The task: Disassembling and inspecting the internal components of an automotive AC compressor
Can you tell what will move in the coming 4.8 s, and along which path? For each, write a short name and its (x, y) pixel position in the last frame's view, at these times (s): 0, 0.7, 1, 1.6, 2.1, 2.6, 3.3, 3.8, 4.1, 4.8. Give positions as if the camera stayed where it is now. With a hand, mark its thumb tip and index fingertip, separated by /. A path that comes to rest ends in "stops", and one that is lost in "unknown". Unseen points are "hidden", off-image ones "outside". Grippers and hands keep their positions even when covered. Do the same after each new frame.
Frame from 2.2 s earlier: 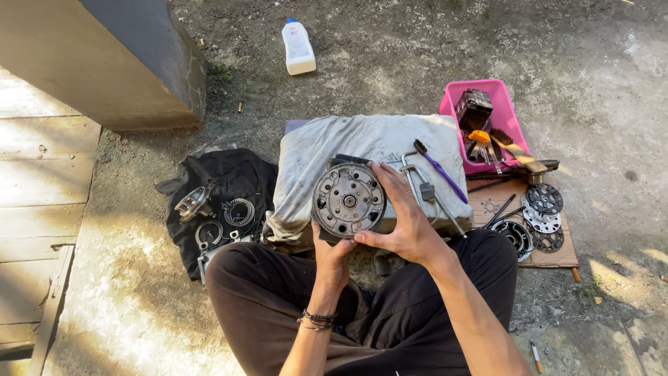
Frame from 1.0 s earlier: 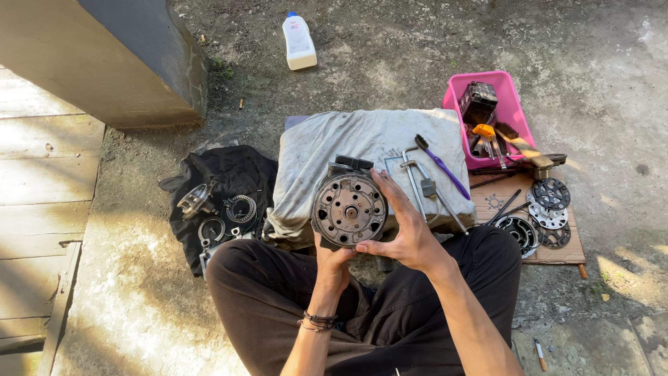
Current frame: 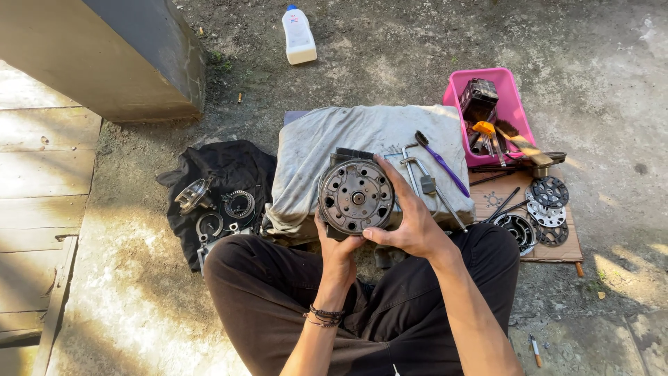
AC compressor body: (355, 194) (344, 178) (346, 169) (348, 170) (340, 172) (335, 178) (352, 184) (349, 184) (345, 188) (343, 185)
shiny valve plate with large center hole: (356, 197) (344, 171) (346, 157) (348, 160) (341, 163) (332, 169) (358, 181) (350, 186) (346, 189) (344, 190)
left hand: (371, 234)/(332, 201) (364, 207)/(324, 191) (346, 202)/(323, 182) (341, 199)/(332, 192) (351, 203)/(333, 195) (370, 222)/(340, 193) (371, 224)/(335, 189) (359, 227)/(334, 197) (352, 230)/(335, 200) (352, 231)/(336, 201)
right hand: (361, 237)/(378, 159) (352, 211)/(364, 132) (346, 194)/(363, 119) (345, 194)/(362, 121) (337, 198)/(353, 123) (332, 206)/(344, 130) (362, 214)/(373, 140) (348, 239)/(367, 140) (348, 243)/(359, 145) (349, 247)/(357, 143)

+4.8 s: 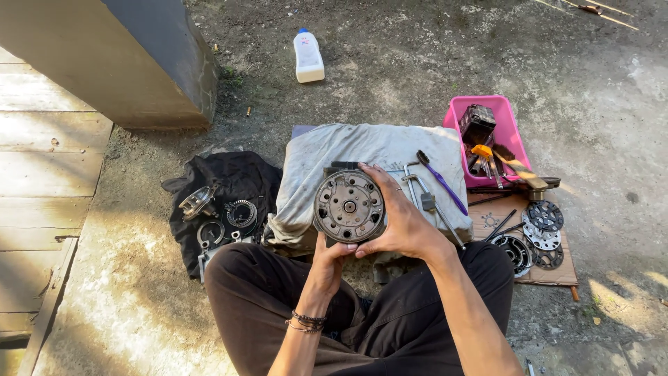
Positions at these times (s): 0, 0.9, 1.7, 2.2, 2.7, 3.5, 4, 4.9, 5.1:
AC compressor body: (349, 202) (350, 172) (357, 175) (350, 178) (362, 181) stops
shiny valve plate with large center hole: (350, 206) (350, 179) (363, 190) (353, 193) (364, 195) stops
left hand: (354, 246)/(339, 217) (357, 218)/(347, 184) (367, 225)/(337, 186) (358, 223)/(338, 192) (340, 216)/(312, 181) (406, 270)/(399, 259) (434, 269)/(432, 261) (453, 266)/(451, 266) (458, 265)/(452, 267)
right hand: (352, 262)/(364, 162) (354, 219)/(361, 142) (365, 220)/(371, 152) (370, 218)/(362, 145) (379, 228)/(403, 174) (542, 238)/(542, 234) (538, 248)/(544, 251) (541, 232)/(544, 231) (542, 239)/(546, 232)

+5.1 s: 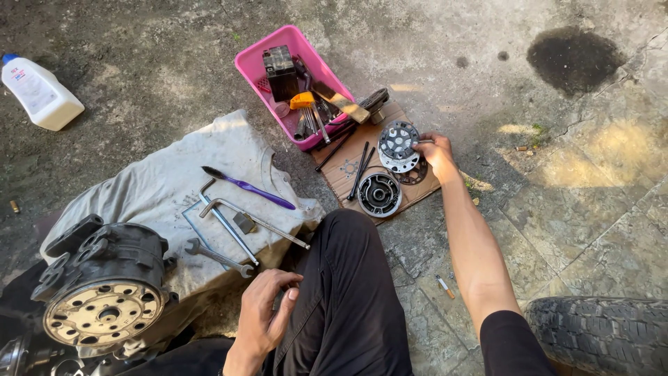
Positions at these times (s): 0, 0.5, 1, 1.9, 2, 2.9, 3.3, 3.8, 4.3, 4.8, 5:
AC compressor body: (105, 282) (105, 282) (105, 282) (105, 282) (105, 282) (125, 276) stops
shiny valve plate with large center hole: (104, 313) (104, 313) (104, 313) (104, 313) (104, 313) (116, 320) (114, 324) (108, 322) (100, 331) stops
black spoked head gasket: (399, 140) (412, 126) (367, 170) (226, 213) (222, 219) (230, 208) stops
left hand: (298, 288)/(302, 282) (286, 294)/(289, 287) (240, 345)/(245, 326) (186, 295)/(72, 298) (182, 297)/(75, 301) (180, 311)/(92, 302) (171, 321)/(83, 303) (128, 339)/(95, 315) (81, 338)/(104, 336) (77, 342)/(103, 339) (84, 343)/(106, 333)
right hand: (415, 148)/(416, 138) (432, 135)/(432, 128) (402, 174)/(407, 165) (252, 227)/(254, 197) (245, 234)/(246, 203) (175, 300)/(165, 255) (184, 285)/(172, 257) (184, 271)/(182, 249) (182, 258)/(191, 257) (180, 257)/(188, 261) (179, 258)/(189, 262)

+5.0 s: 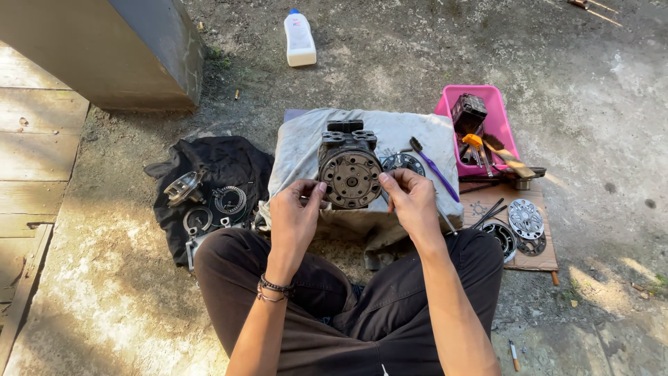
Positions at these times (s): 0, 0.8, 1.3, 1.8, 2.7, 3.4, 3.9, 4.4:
shiny valve plate with large center hole: (351, 180) (352, 183) (353, 186) (435, 190) (439, 156) stops
thin steel reed valve disc: (526, 217) (526, 217) (526, 217) (526, 217) (526, 217) (513, 218) (567, 195) (457, 167)
silver perforated valve plate: (528, 230) (528, 230) (528, 230) (528, 230) hidden (512, 227) (567, 213) (455, 197)
thin black cylinder gasket: (531, 245) (531, 245) (531, 245) (531, 245) hidden (510, 249) (544, 236) hidden
left hand: (321, 185)/(326, 190) (330, 197)/(322, 197) (332, 200)/(330, 201) (420, 226)/(412, 209) (500, 233)/(502, 221) (520, 242)/(521, 236) (530, 222)/(523, 208) (436, 180)/(435, 168)
right hand: (382, 177)/(380, 184) (381, 180)/(382, 187) (384, 180)/(384, 185) (458, 189)/(454, 187) (532, 213)/(535, 210) (513, 230)/(522, 229) (575, 212)/(580, 206) (486, 174)/(483, 169)

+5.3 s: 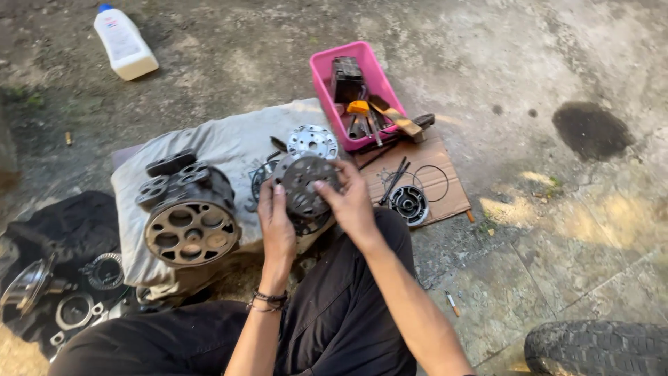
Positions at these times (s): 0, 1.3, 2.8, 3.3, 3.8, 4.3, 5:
thin steel reed valve disc: (310, 185) (281, 196) (205, 281) stops
thin black cylinder gasket: hidden hidden (205, 280) (187, 240) (181, 244) (200, 231) (199, 234)
left hand: (280, 188)/(285, 177) (267, 196)/(250, 168) (179, 281)/(176, 265) (146, 241)/(144, 242) (152, 233)/(147, 227) (162, 246)/(155, 226) (179, 255)/(153, 233)
right hand: (316, 186)/(327, 161) (304, 190)/(305, 167) (241, 240)/(242, 232) (239, 197)/(238, 186) (221, 202)/(216, 192) (249, 203)/(250, 190) (249, 220)/(250, 198)

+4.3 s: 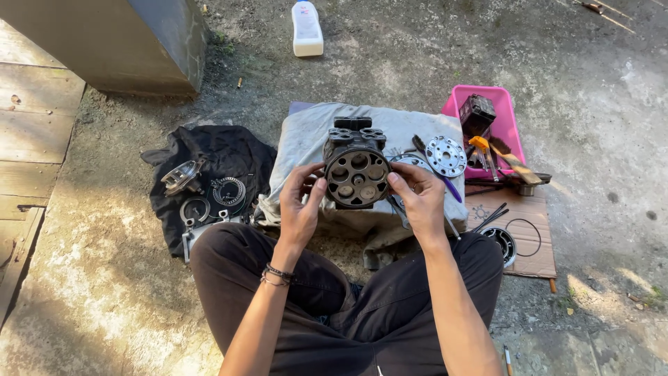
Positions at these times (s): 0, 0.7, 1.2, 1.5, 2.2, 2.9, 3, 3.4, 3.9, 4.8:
left hand: (324, 178)/(325, 162) (330, 191)/(322, 166) (343, 201)/(319, 169) (347, 202)/(319, 168) (328, 188)/(323, 171) (327, 177)/(329, 162) (329, 176)/(330, 160) (342, 181)/(346, 157) (345, 184)/(351, 159) (333, 204)/(322, 169)
right hand: (390, 175)/(393, 166) (385, 189)/(393, 172) (391, 188)/(395, 174) (373, 203)/(390, 174) (381, 201)/(389, 180) (379, 187)/(383, 164) (379, 188)/(383, 165) (376, 180)/(381, 160) (374, 186)/(374, 159) (392, 212)/(416, 180)

